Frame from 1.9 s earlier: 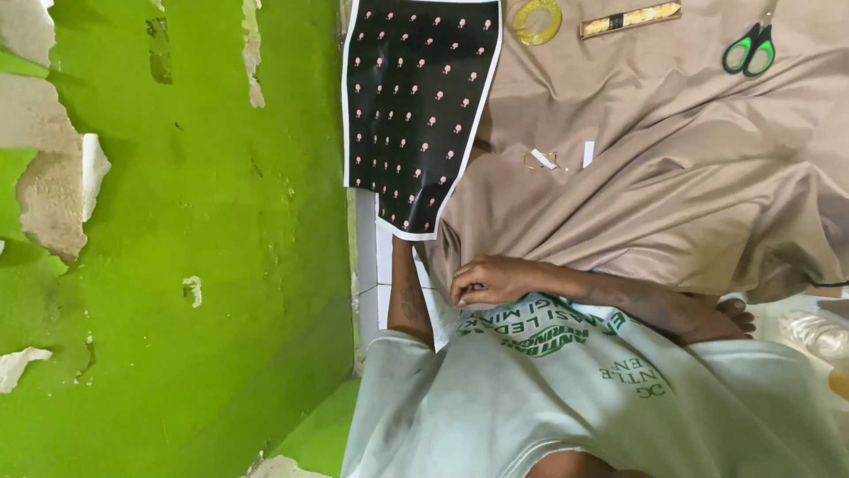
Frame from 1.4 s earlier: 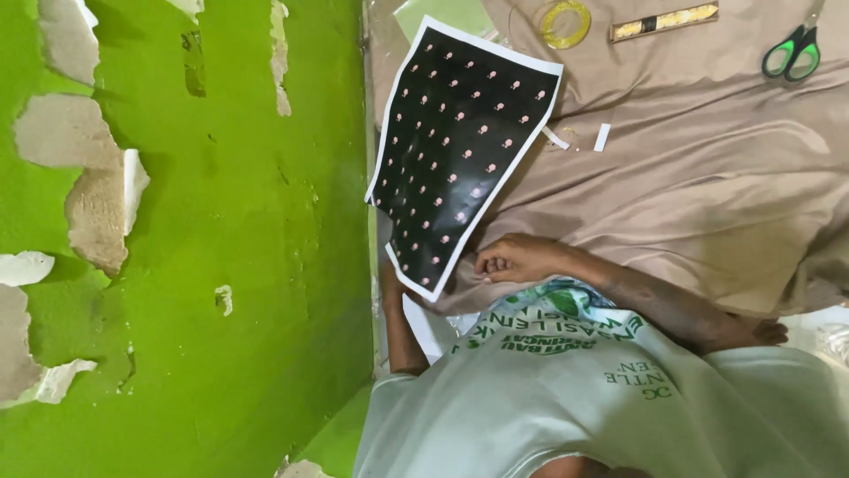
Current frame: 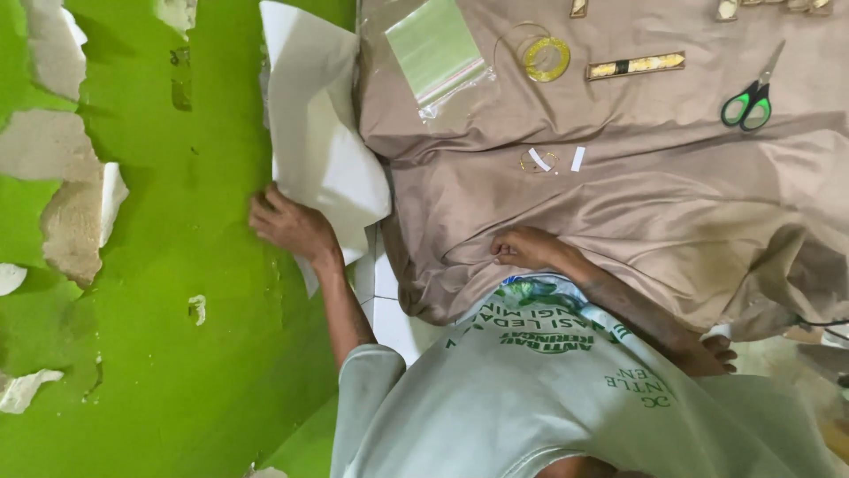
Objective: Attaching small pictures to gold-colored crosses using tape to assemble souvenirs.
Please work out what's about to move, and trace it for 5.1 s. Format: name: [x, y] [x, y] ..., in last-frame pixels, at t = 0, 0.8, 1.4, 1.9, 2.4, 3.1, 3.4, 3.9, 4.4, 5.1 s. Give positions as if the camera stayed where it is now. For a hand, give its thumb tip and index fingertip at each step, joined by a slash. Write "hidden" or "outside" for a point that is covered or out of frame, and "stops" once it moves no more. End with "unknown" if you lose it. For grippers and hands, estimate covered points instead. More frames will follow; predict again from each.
black picture sticker sheet with white back: [322, 133] [337, 181] stops
gold souvenir stick with black band: [635, 65] [635, 65] [607, 85] [605, 85] [599, 89] [598, 90] [595, 94] stops
clear plastic strip: hidden hidden hidden hidden hidden hidden [655, 47] [632, 49] [612, 68] [617, 70]
left hand: [284, 199]/[278, 188] [407, 240]/[394, 253] [583, 103]/[589, 75] [577, 99]/[579, 92] [572, 99]/[574, 98] [570, 103]/[572, 103] [573, 104]/[571, 100] [571, 106]/[572, 104] [573, 97]/[573, 102] [573, 112]/[572, 94]
right hand: [501, 262]/[497, 256] [532, 221]/[524, 212] [611, 91]/[607, 81] [610, 99]/[615, 86] [611, 89]/[611, 82] [676, 56]/[683, 17] [687, 53]/[677, 41] [647, 62]/[645, 44] [630, 84]/[625, 64] [633, 82]/[628, 62]

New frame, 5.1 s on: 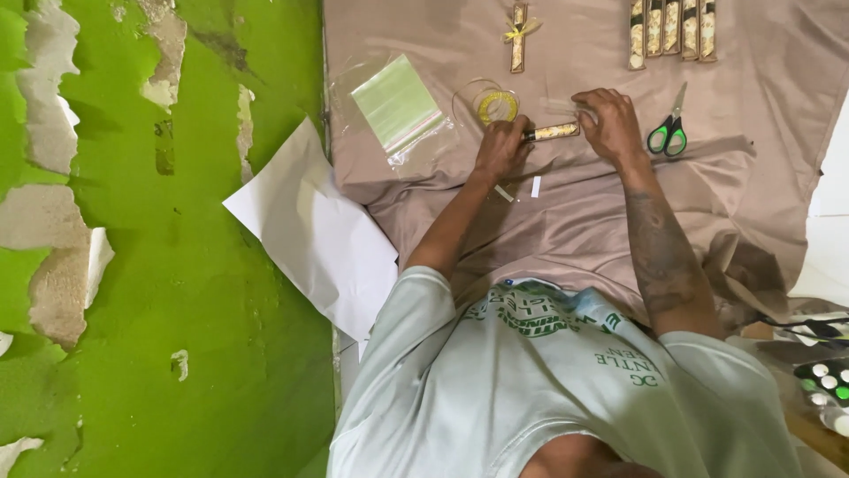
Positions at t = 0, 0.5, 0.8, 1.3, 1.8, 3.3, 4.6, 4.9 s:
left hand: [531, 146]/[527, 130] [518, 147]/[508, 108] [516, 149]/[518, 128] [520, 147]/[519, 133] [521, 144]/[525, 127] [530, 142]/[531, 136] [524, 145]/[524, 128] [524, 145]/[523, 136]
right hand: [578, 117]/[571, 101] [552, 131]/[544, 119] [553, 137]/[542, 128] [550, 138]/[539, 130] [545, 135]/[539, 130] [569, 134]/[565, 125] [558, 140]/[557, 137] [555, 144]/[555, 141]

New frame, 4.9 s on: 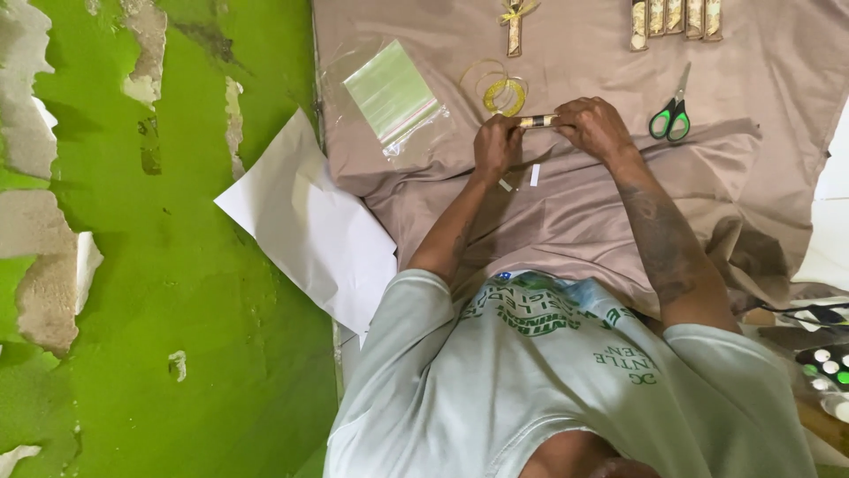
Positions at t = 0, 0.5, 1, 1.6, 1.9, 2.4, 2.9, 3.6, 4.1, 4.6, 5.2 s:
gold souvenir stick with black band: [539, 121] [558, 111] [563, 104] [568, 97] [570, 98] [571, 87] [568, 88] [567, 88] [567, 83] [558, 83] [562, 76]
yellow ribbon roll: [504, 97] [504, 97] [504, 97] [504, 97] [523, 86] [512, 74] [483, 66] [472, 64] stops
left hand: [522, 131]/[522, 121] [458, 103]/[448, 82] [466, 73]/[465, 76] [474, 62]/[465, 58] [521, 35]/[521, 52] [531, 97]/[534, 95] [469, 85]/[471, 82] [511, 110]/[510, 112] [513, 112]/[513, 115] [552, 97]/[556, 97] [551, 90]/[557, 91]
right hand: [555, 128]/[555, 125] [570, 121]/[570, 121] [578, 121]/[575, 117] [584, 118]/[582, 114] [586, 117]/[584, 112] [585, 107]/[580, 106] [584, 109]/[579, 107] [583, 107]/[578, 104] [584, 103]/[577, 100] [560, 90]/[567, 80] [566, 95]/[564, 86]

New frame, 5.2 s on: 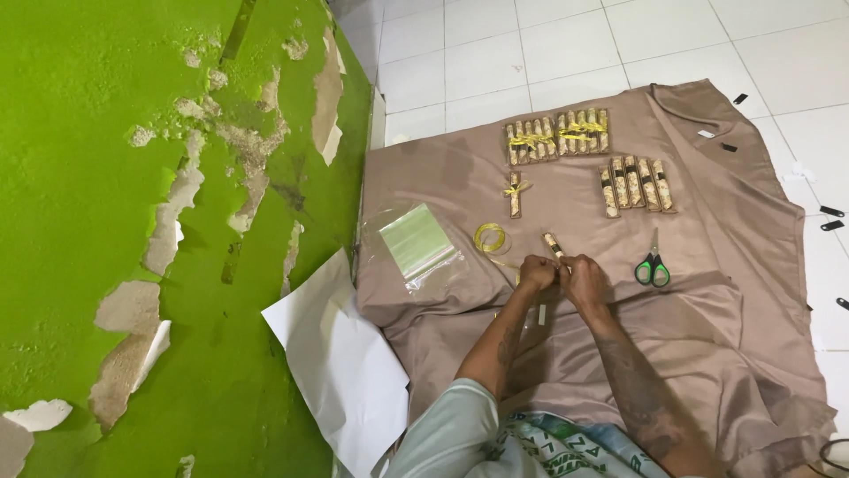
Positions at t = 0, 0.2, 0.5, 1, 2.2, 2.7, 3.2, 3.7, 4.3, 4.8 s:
gold souvenir stick with black band: [557, 252] [552, 249] [556, 251] [575, 270] [537, 264] [542, 263] [542, 267] stops
left hand: [551, 263]/[555, 265] [545, 269]/[546, 271] [527, 273]/[526, 278] [525, 291]/[525, 299] [537, 266]/[532, 283] [542, 268]/[534, 282] [543, 271]/[534, 283] [525, 269]/[527, 275] [517, 252]/[511, 252] [533, 248]/[527, 249]
right hand: [562, 267]/[560, 260] [561, 270]/[556, 265] [558, 264]/[560, 266] [583, 287]/[578, 278] [561, 269]/[558, 265] [558, 253]/[560, 258] [547, 252]/[547, 252] [551, 257]/[552, 256] [550, 251]/[550, 250] [542, 257]/[537, 249]

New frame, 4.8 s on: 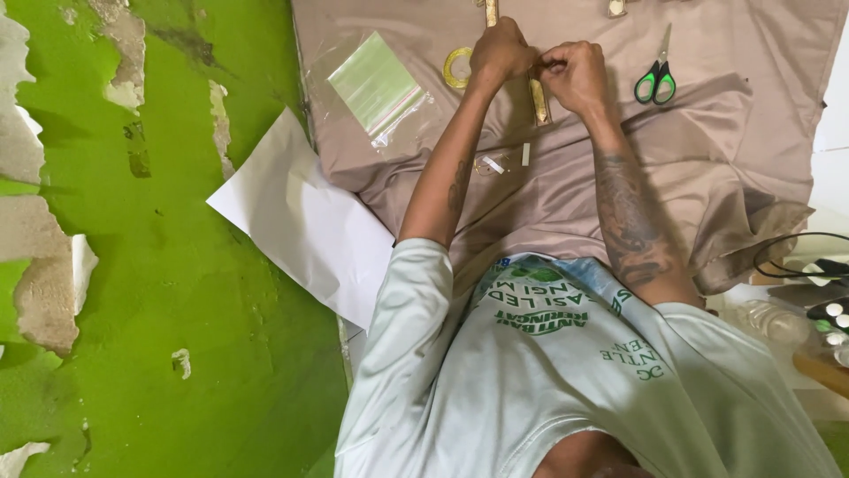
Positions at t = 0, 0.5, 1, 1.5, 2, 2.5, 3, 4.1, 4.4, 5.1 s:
green and black scissors: [658, 73] [658, 73] [658, 73] [658, 73] [658, 67] [650, 84] [529, 140] [525, 140] [589, 108] [652, 67]
left hand: [530, 60]/[521, 62] [526, 62]/[521, 63] [513, 57]/[508, 57] [515, 56]/[510, 61] [509, 67]/[507, 81] [497, 91]/[504, 83] [505, 97]/[507, 95] [504, 107]/[505, 104] [456, 95]/[448, 90] [491, 131]/[496, 126]
right hand: [542, 72]/[536, 60] [537, 73]/[530, 63] [540, 68]/[535, 62] [536, 71]/[536, 61] [643, 79]/[663, 74] [645, 113]/[648, 113] [523, 154]/[540, 173] [515, 151]/[535, 170] [580, 119]/[588, 134] [651, 77]/[660, 72]

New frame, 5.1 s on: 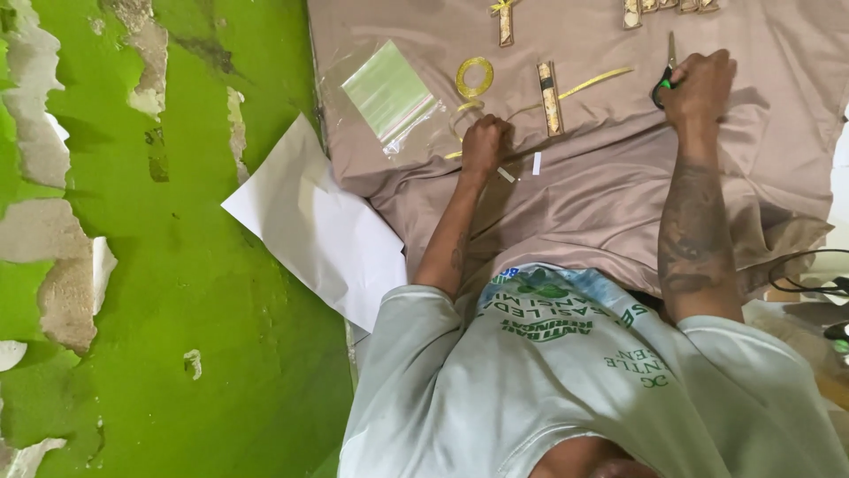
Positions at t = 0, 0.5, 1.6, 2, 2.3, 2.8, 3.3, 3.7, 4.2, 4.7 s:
short length of yellow ribbon: [573, 90] [607, 74] [599, 68] [539, 101] [565, 84] [570, 77] [570, 72] [550, 59] stops
left hand: [504, 139]/[509, 134] [509, 139]/[513, 136] [514, 137]/[517, 135] [517, 109]/[520, 101] [527, 90]/[528, 83] [516, 59]/[515, 53] [528, 61]/[530, 53] [539, 66]/[545, 56] [546, 64]/[549, 80] [544, 71]/[549, 74]
right hand: [666, 87]/[676, 82] [556, 74]/[553, 61] [549, 83]/[550, 72] [556, 86]/[555, 84] [585, 78]/[580, 72] [596, 61]/[602, 51] [577, 59]/[605, 30] [553, 71]/[555, 36] [556, 75]/[553, 44] [561, 63]/[560, 53]

